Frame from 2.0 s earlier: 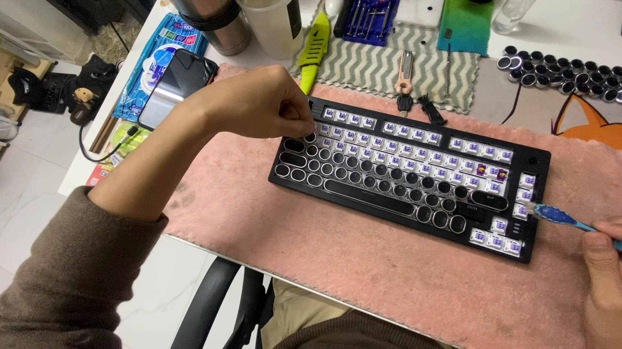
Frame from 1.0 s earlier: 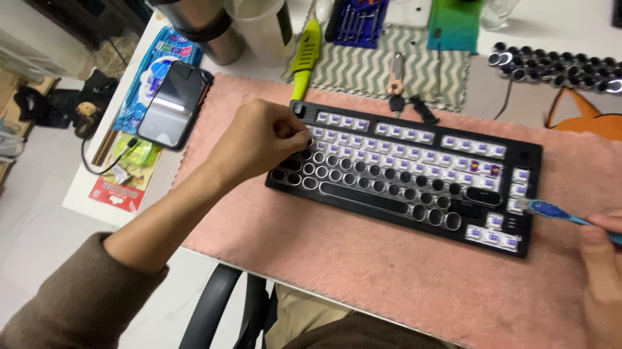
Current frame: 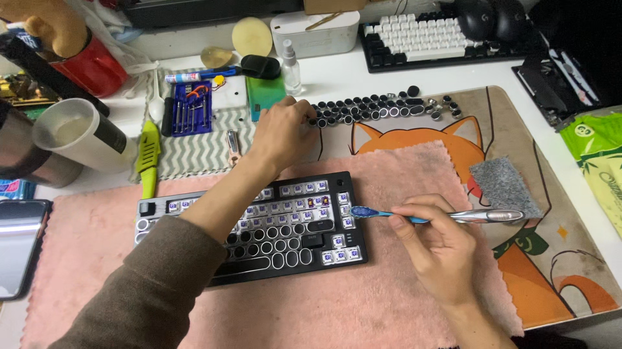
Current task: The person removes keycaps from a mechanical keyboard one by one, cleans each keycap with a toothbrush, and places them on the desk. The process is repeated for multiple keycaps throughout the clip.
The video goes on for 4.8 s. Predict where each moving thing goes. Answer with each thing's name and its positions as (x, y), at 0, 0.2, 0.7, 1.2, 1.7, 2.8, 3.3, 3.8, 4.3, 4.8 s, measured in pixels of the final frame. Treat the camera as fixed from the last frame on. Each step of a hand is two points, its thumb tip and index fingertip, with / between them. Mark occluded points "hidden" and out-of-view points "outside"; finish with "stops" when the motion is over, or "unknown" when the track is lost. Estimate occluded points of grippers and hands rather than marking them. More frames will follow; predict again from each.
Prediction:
blue and silver toothbrush: (435, 217) (436, 217) (437, 217) (433, 237) (389, 280) (380, 289) (377, 284) (398, 277) (383, 276) (388, 253)
round black chrome-rimmed keycap: (313, 122) (313, 121) (306, 136) (319, 236) (297, 293) (301, 305) (301, 303) (286, 317) (302, 303) (272, 309)
left hand: (308, 130)/(313, 116) (311, 128)/(314, 118) (308, 140)/(316, 136) (321, 255)/(305, 212) (294, 315)/(261, 244) (296, 315)/(286, 269) (296, 317)/(292, 278) (287, 336)/(293, 283) (305, 321)/(300, 280) (269, 319)/(260, 281)
right hand: (394, 218)/(394, 211) (393, 219)/(393, 212) (394, 219)/(394, 211) (388, 242)/(387, 235) (340, 287)/(339, 283) (337, 300)/(336, 294) (336, 296)/(334, 292) (354, 287)/(356, 281) (345, 288)/(341, 284) (350, 280)/(355, 285)

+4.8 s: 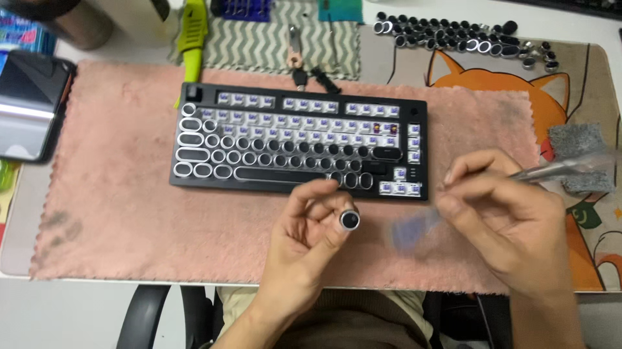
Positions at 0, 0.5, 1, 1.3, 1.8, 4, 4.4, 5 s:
blue and silver toothbrush: (501, 184) (303, 196) (218, 98) (208, 88) (207, 87) (417, 9) (418, 2) (386, 192)
round black chrome-rimmed keycap: (349, 220) (269, 213) (212, 134) (211, 127) (219, 128) (224, 126) stops
round black chrome-rimmed keycap: (400, 41) (400, 41) (400, 41) (400, 41) (400, 41) (398, 41) (391, 47) (347, 225)
left hand: (347, 229)/(336, 190) (257, 224)/(236, 189) (205, 205)/(192, 195) (206, 203)/(194, 211) (202, 201)/(192, 208) unknown
right hand: (440, 207)/(443, 214) (262, 228)/(246, 199) (196, 151)/(194, 128) (194, 137)/(198, 121) (203, 135)/(204, 125) (411, 40)/(404, 26) (395, 48)/(390, 32) (343, 237)/(333, 213)

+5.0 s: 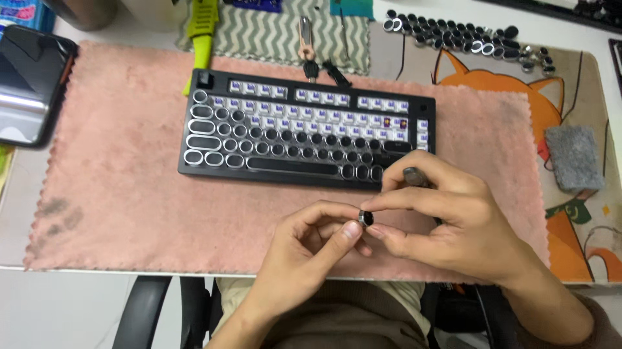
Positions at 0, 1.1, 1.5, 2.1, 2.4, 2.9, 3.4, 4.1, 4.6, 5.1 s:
blue and silver toothbrush: (420, 184) (490, 229) (455, 220) (451, 221) (457, 223) (466, 229) (466, 213) (463, 195) (478, 196) (403, 197)
round black chrome-rimmed keycap: (365, 218) (366, 224) (370, 242) (381, 238) (388, 249) (393, 244) (371, 223) (388, 222) (383, 221) (340, 203)
left hand: (357, 231)/(366, 218) (360, 233)/(359, 227) (369, 251)/(366, 246) (378, 247)/(372, 241) (382, 257)/(383, 251) (388, 251)/(384, 245) (366, 223)/(376, 230) (383, 230)/(383, 225) (377, 227)/(378, 223) (335, 208)/(339, 203)
right hand: (373, 228)/(364, 204) (444, 225)/(438, 212) (409, 237)/(405, 222) (416, 241)/(407, 232) (423, 242)/(409, 231) (428, 246)/(419, 235) (425, 226)/(419, 216) (420, 209)/(416, 197) (443, 204)/(436, 208) (354, 212)/(342, 193)

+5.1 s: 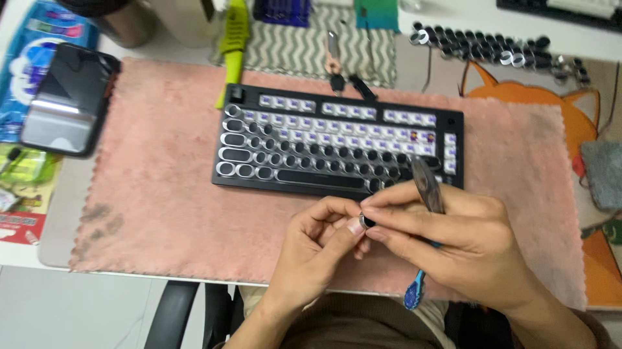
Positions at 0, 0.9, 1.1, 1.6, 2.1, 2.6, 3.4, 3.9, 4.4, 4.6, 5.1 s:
blue and silver toothbrush: (431, 218) (296, 124) (293, 127) (296, 119) (290, 120) (289, 114) (301, 115) (390, 58) (488, 43) (487, 47) (478, 52)
round black chrome-rimmed keycap: (366, 220) (280, 133) stops
left hand: (360, 224)/(364, 219) (277, 192)/(279, 192) (279, 194)/(279, 191) (281, 193)/(283, 191) (280, 193)/(282, 193) (280, 194)/(282, 192) (283, 194)/(285, 191) (285, 194)/(286, 191) (286, 191)/(289, 190) stops
right hand: (381, 231)/(369, 212) (266, 147)/(266, 138) (262, 145)/(286, 151) (270, 136)/(271, 133) (265, 139)/(270, 140) (266, 135)/(257, 125) (266, 138)/(246, 114) (349, 70)/(347, 54) (447, 48)/(457, 31) (445, 51)/(454, 37) (441, 53)/(460, 66)

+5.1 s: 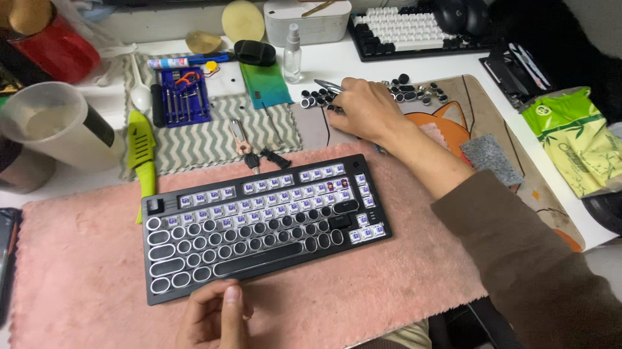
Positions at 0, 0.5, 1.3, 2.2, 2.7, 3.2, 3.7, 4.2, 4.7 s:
blue and silver toothbrush: (356, 109) (362, 216) (436, 234) (433, 247) (433, 241) (438, 242) (434, 235) (432, 231) (423, 234)
round black chrome-rimmed keycap: (335, 109) (328, 242) (343, 286) (353, 282) (361, 289) (360, 286) (361, 283) (359, 278) (351, 272)
left hand: (235, 287)/(236, 286) (310, 266)/(317, 253) (343, 298)/(344, 290) (350, 286)/(350, 278) (361, 288)/(361, 285) (359, 290)/(361, 283) (360, 287)/(362, 280) (361, 287)/(367, 279) (355, 281)/(364, 288)
right hand: (329, 115)/(347, 121) (342, 251)/(331, 230) (425, 263)/(413, 193) (390, 287)/(387, 266) (393, 267)/(388, 256) (400, 269)/(395, 258) (398, 259)/(394, 250) (394, 254)/(390, 244) (387, 257)/(383, 248)

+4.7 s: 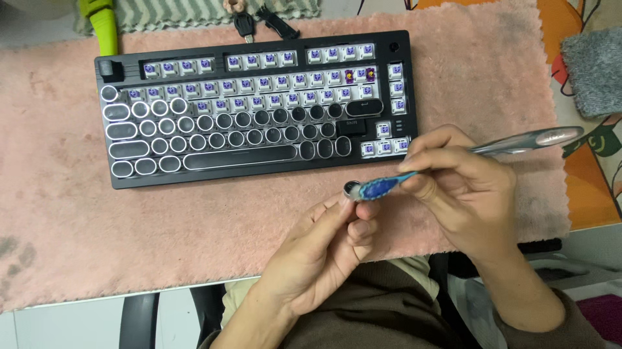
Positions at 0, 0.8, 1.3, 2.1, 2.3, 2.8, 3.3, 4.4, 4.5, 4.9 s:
blue and silver toothbrush: (466, 156) (478, 160) (491, 169) (230, 99) (201, 72) (177, 64) (172, 50) outside outside outside
round black chrome-rimmed keycap: (352, 189) (363, 198) (345, 200) (205, 122) (190, 104) (183, 107) (190, 107) (193, 102) stops
left hand: (352, 201)/(362, 212) (359, 207)/(359, 196) (333, 208)/(348, 208) (174, 197)/(192, 209) (148, 202)/(163, 237) (143, 205)/(157, 237) (119, 145)/(105, 128) (138, 134)/(115, 106) (150, 135)/(121, 93) (167, 126)/(146, 90)
right hand: (404, 179)/(402, 167) (406, 185)/(403, 169) (438, 166)/(433, 206) (187, 144)/(181, 122) (170, 123)/(159, 100) (160, 123)/(157, 109) (167, 119)/(175, 108) (231, 36)/(244, 34) (325, 2)/(325, 7) outside

